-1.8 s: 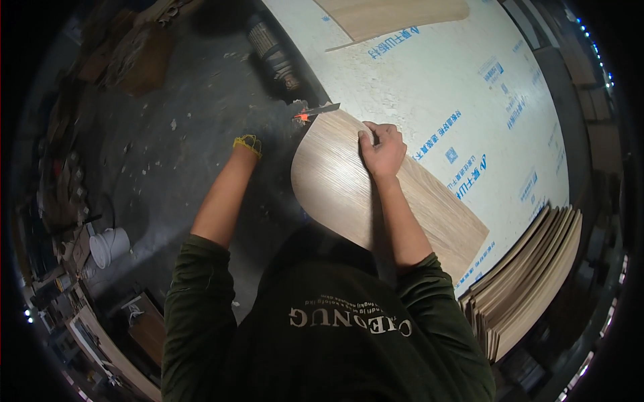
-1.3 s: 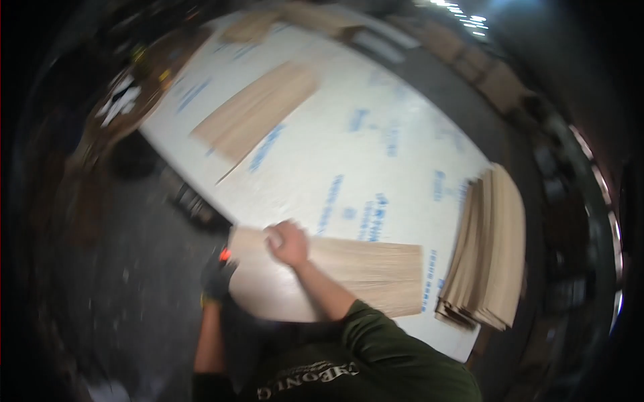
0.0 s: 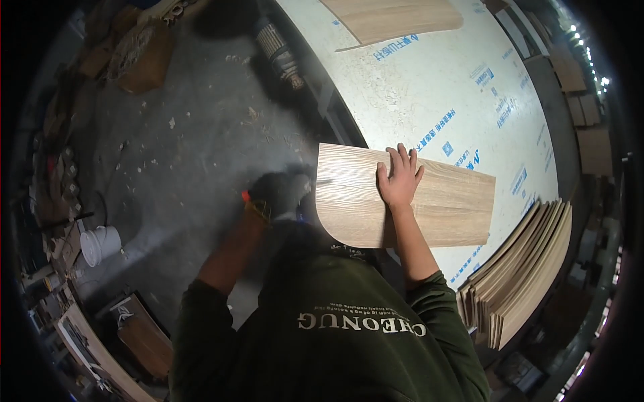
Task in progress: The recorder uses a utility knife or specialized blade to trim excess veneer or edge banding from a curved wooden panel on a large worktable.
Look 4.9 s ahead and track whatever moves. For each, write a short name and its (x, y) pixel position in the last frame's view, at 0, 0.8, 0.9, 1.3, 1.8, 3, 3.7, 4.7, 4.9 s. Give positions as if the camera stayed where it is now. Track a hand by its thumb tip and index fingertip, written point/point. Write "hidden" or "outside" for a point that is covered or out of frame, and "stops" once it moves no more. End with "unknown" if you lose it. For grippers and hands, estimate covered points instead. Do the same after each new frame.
orange utility knife: (287, 188) (307, 142) (310, 142) (315, 142) (312, 140) (287, 196) (324, 236) hidden hidden
wooden panel with rounded corner: (408, 199) (409, 200) (407, 198) (406, 199) (405, 201) (407, 197) (403, 193) (398, 188) (388, 192)
left hand: (303, 183)/(301, 177) (311, 148)/(311, 137) (314, 146)/(318, 134) (321, 151)/(326, 133) (315, 148)/(327, 133) (311, 195)/(313, 174) (315, 212)/(304, 195) (314, 192)/(304, 181) (299, 167)/(293, 154)

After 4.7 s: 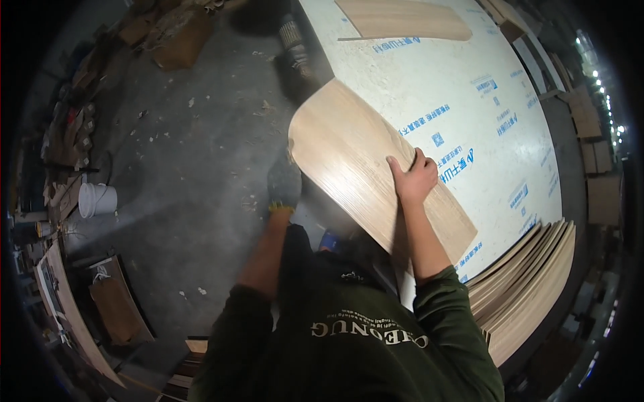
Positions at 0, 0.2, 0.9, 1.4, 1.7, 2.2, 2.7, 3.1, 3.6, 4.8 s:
orange utility knife: hidden hidden hidden hidden hidden (317, 230) (314, 252) (312, 267) hidden (230, 282)
wooden panel with rounded corner: (380, 171) (369, 174) (376, 176) (387, 190) (390, 195) (397, 178) (400, 186) stops
left hand: (293, 163)/(286, 151) (284, 137)/(281, 125) (316, 171)/(317, 153) (334, 144)/(347, 130) (341, 159)/(355, 147) (342, 223)/(357, 216) (324, 242)/(334, 232) (332, 274)/(339, 268) (348, 153)/(360, 142) (238, 269)/(240, 257)
right hand: (389, 162)/(420, 150) (376, 156)/(406, 143) (398, 182)/(423, 167) (380, 296)/(414, 263) (372, 307)/(404, 265) (364, 279)/(402, 240) (368, 279)/(407, 241) unknown

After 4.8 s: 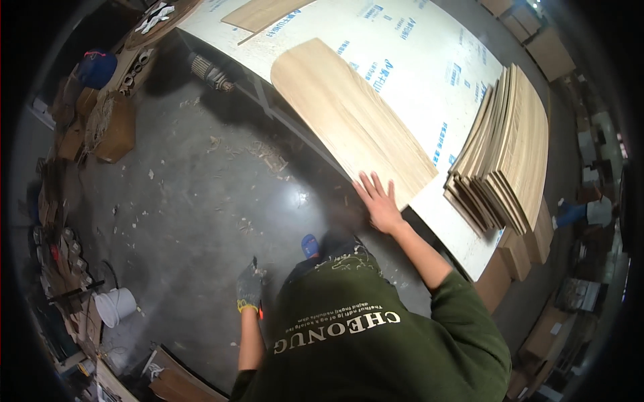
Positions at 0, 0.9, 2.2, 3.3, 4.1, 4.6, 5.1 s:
orange utility knife: (258, 286) (235, 242) (227, 168) (223, 162) (338, 167) (453, 151) (463, 149)
wooden panel with rounded corner: (347, 119) (350, 118) (397, 70) (396, 74) (426, 133) (527, 150) (532, 144)
left hand: (259, 270)/(256, 259) (238, 237)/(233, 227) (237, 152)/(238, 153) (233, 158)/(233, 154) (371, 148)/(378, 139) (488, 150)/(485, 145) (502, 142)/(497, 140)
right hand: (374, 209)/(355, 182) (268, 80)/(280, 59) (424, 80)/(432, 88) (433, 100)/(446, 116) (478, 208)/(475, 216) (510, 217)/(523, 218) (521, 228)/(528, 222)

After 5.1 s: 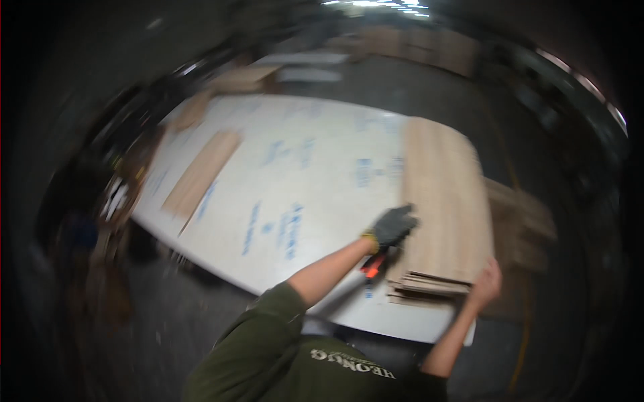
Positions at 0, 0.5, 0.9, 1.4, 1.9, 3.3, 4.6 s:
orange utility knife: (380, 256) (217, 281) (198, 256) (181, 230) hidden (207, 372) (222, 350)
wooden panel with rounded corner: (446, 199) (437, 188) stops
wooden panel with rounded corner: (203, 174) (203, 174) (201, 180) (218, 182) (250, 199) (259, 259) (266, 276)
left hand: (413, 225)/(412, 222) (214, 250)/(209, 243) (179, 203)/(173, 199) (197, 209)/(195, 205) (232, 246)/(231, 232) (206, 363)/(213, 360) (227, 353)/(215, 343)
right hand: (486, 271)/(491, 260) (487, 260)/(508, 258) (289, 247)/(289, 233) (238, 221)/(250, 216) (263, 239)/(282, 236) (233, 326)/(229, 321) (228, 262)/(222, 244)

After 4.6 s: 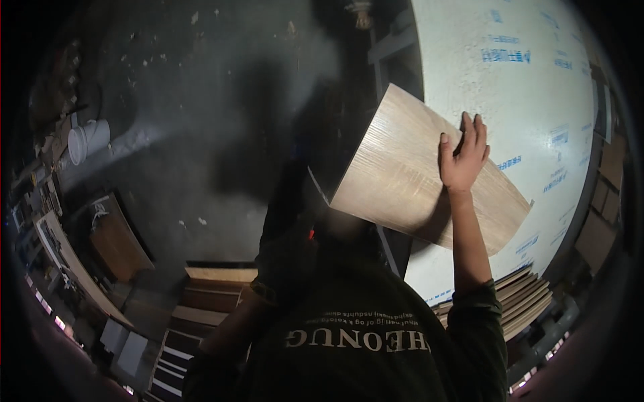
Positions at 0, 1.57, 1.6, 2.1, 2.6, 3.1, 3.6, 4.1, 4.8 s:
orange utility knife: (311, 234) hidden hidden (328, 141) (369, 177) (384, 293) (295, 287) (319, 254) (332, 230)
wooden panel with rounded corner: (428, 176) (423, 176) (422, 176) (435, 171) (470, 162) (462, 195) (461, 200) (454, 199) (450, 203)
left hand: (313, 244)/(309, 210) (311, 220)/(305, 211) (306, 216)/(300, 207) (338, 146)/(340, 135) (379, 212)/(401, 170) (381, 289)/(401, 291) (299, 298)/(305, 283) (315, 260)/(317, 243) (326, 238)/(328, 218)
right hand: (442, 136)/(466, 115) (444, 136)/(467, 115) (442, 135)/(466, 113) (413, 172)/(447, 164) (421, 196)/(461, 200) (433, 297)/(433, 265) (365, 254)/(358, 232) (372, 219)/(357, 206) (383, 231)/(358, 208)

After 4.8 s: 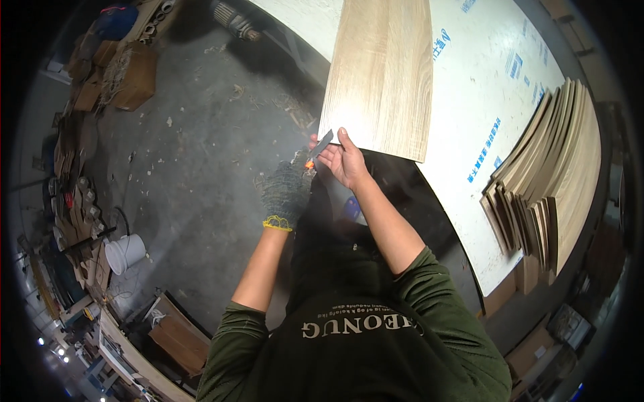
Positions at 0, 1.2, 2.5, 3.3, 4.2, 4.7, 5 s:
orange utility knife: (310, 163) (308, 162) (310, 156) (311, 139) (313, 133) (312, 115) (313, 113)
left hand: (308, 172)/(300, 156) (306, 169)/(299, 153) (311, 160)/(305, 142) (310, 147)/(305, 132) (312, 137)/(306, 125) (314, 123)/(308, 108) (313, 121)/(308, 106)
right hand: (344, 125)/(319, 132) (340, 128)/(318, 132) (341, 128)/(320, 136) (337, 130)/(319, 136) (336, 133)/(319, 136) stops

